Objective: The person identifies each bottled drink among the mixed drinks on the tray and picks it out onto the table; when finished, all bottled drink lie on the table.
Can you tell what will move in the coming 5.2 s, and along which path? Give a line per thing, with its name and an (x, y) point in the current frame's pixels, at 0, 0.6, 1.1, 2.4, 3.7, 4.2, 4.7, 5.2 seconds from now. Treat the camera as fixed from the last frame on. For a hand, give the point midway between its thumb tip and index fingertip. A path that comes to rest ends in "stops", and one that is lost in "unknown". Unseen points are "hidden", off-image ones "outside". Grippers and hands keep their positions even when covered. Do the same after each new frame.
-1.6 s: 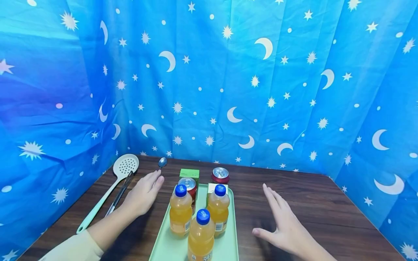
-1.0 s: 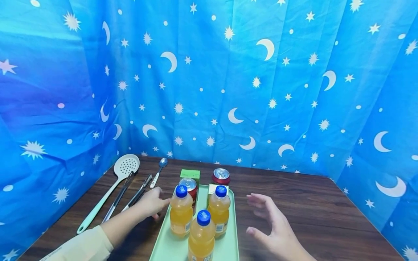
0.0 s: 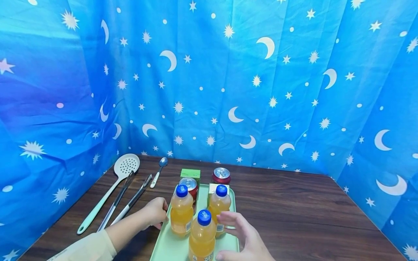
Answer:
orange soda bottle with blue cap: (202, 239) (202, 239) (202, 239) (202, 239) (214, 238) (226, 241) (236, 240) (241, 238)
right hand: (222, 226) (211, 228) (209, 226) (203, 228) (214, 226) (225, 229) (236, 230) (241, 227)

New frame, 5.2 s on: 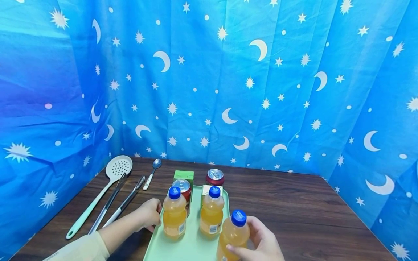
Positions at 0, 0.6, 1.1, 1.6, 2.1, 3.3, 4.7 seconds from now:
orange soda bottle with blue cap: (234, 240) (240, 232) (243, 221) (245, 211) (249, 203) (256, 184) (255, 186)
right hand: (234, 229) (240, 220) (243, 210) (247, 201) (251, 193) (260, 176) (258, 178)

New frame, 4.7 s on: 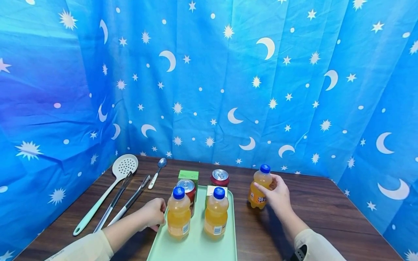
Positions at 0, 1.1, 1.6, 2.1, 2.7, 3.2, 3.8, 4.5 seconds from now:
right hand: (264, 179) (263, 180) (264, 180) (269, 182) (273, 186) (272, 190) (267, 197) (253, 201)

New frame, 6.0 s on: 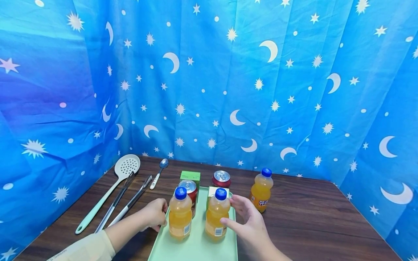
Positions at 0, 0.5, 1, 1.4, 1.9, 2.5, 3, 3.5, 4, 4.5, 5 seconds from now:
orange soda bottle with blue cap: (218, 214) (218, 214) (218, 214) (217, 213) (217, 214) (217, 214) (216, 214) (217, 212) (219, 214) (222, 217) (230, 221)
right hand: (229, 205) (226, 204) (224, 203) (221, 202) (220, 203) (220, 202) (218, 202) (220, 200) (223, 201) (226, 205) (235, 208)

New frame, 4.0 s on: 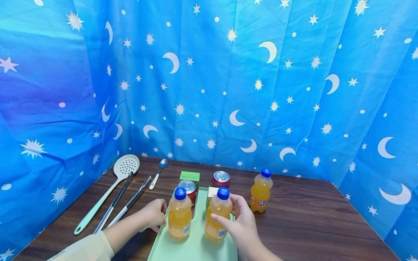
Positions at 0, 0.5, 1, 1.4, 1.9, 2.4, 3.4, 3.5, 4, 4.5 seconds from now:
orange soda bottle with blue cap: (219, 215) (222, 218) (230, 221) (238, 224) (249, 223) (258, 219) (266, 215) stops
right hand: (222, 202) (226, 205) (234, 208) (242, 211) (254, 210) (263, 207) (272, 202) (272, 202) (271, 204) (270, 205)

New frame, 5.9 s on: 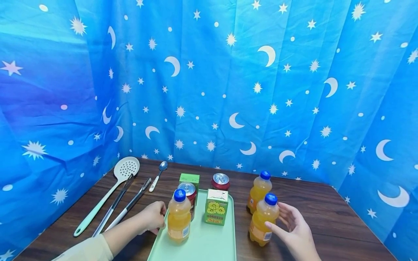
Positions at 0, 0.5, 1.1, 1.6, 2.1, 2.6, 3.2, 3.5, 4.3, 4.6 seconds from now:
right hand: (274, 209) (282, 214) (285, 223) (278, 227) (266, 231) (255, 231) (241, 227) (236, 224) (226, 219) (223, 218)

